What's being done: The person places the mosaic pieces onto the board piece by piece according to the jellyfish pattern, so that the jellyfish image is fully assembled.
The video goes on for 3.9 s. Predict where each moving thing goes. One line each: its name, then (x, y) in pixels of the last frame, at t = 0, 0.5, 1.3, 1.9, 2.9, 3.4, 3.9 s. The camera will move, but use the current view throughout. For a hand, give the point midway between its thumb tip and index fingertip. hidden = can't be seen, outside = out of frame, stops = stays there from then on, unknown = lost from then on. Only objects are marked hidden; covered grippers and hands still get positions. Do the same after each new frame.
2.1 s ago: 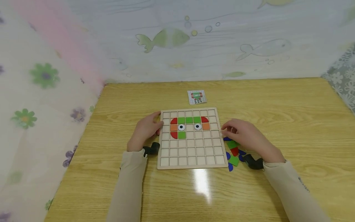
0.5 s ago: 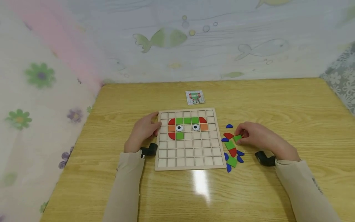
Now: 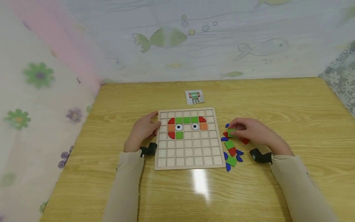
green square tile: (231, 133) (208, 130) (187, 135) stops
right hand: (227, 132) (204, 128) (186, 133) (192, 130) (225, 144) (226, 146) (223, 142)

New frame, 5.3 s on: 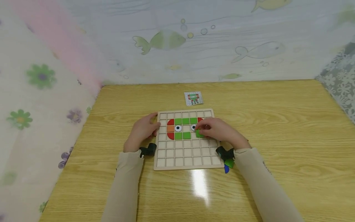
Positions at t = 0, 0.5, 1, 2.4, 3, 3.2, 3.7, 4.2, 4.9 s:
red quarter-circle tile: hidden hidden hidden (226, 135) (226, 136) (227, 136) (213, 131) (203, 134) (203, 134)
right hand: (195, 131) (193, 133) (193, 131) (223, 137) (223, 138) (223, 136) (210, 130) (202, 132) (201, 133)

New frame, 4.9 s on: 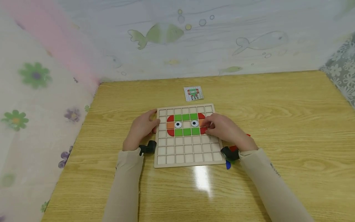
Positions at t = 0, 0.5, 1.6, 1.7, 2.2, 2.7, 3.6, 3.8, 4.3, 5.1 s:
green square tile: (231, 159) (231, 159) (231, 159) (231, 159) (231, 159) (231, 157) (230, 143) (222, 140) (198, 138) (187, 139)
right hand: (202, 129) (202, 130) (223, 122) (224, 125) (228, 151) (228, 160) (226, 146) (218, 139) (196, 136) (185, 138)

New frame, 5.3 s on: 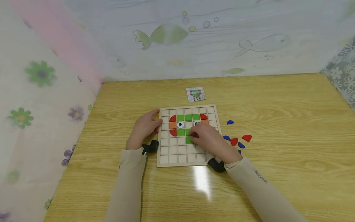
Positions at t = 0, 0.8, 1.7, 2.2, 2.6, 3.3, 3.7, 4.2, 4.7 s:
red quarter-circle tile: (247, 138) (247, 138) (247, 138) (247, 137) (247, 136) (228, 130) (210, 133) (200, 137) (199, 140)
right hand: (187, 139) (193, 135) (232, 132) (243, 138) (244, 138) (223, 130) (207, 133) (197, 136) (196, 138)

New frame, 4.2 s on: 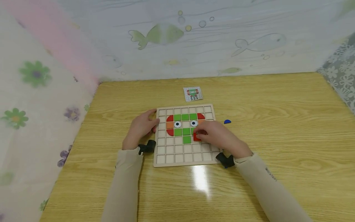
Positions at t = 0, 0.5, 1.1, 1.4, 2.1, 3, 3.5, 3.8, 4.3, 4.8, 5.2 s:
red quarter-circle tile: (232, 140) (232, 140) (232, 140) (232, 140) hidden (231, 137) (226, 131) (215, 130) (198, 133) (182, 136) (178, 139)
right hand: (194, 136) (193, 138) (192, 139) (192, 139) (211, 134) (227, 139) (221, 133) (210, 131) (194, 131) (181, 135) (176, 137)

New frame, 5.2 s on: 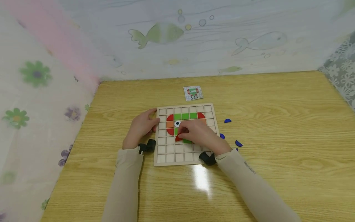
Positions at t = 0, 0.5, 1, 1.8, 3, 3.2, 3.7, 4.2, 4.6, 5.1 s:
blue semicircle tile: (227, 163) (227, 163) (227, 163) (227, 163) (227, 160) (228, 157) (231, 156) (232, 154) (232, 152) (221, 140)
right hand: (177, 136) (177, 139) (183, 131) (210, 122) (223, 162) (224, 159) (227, 156) (227, 155) (227, 153) (216, 143)

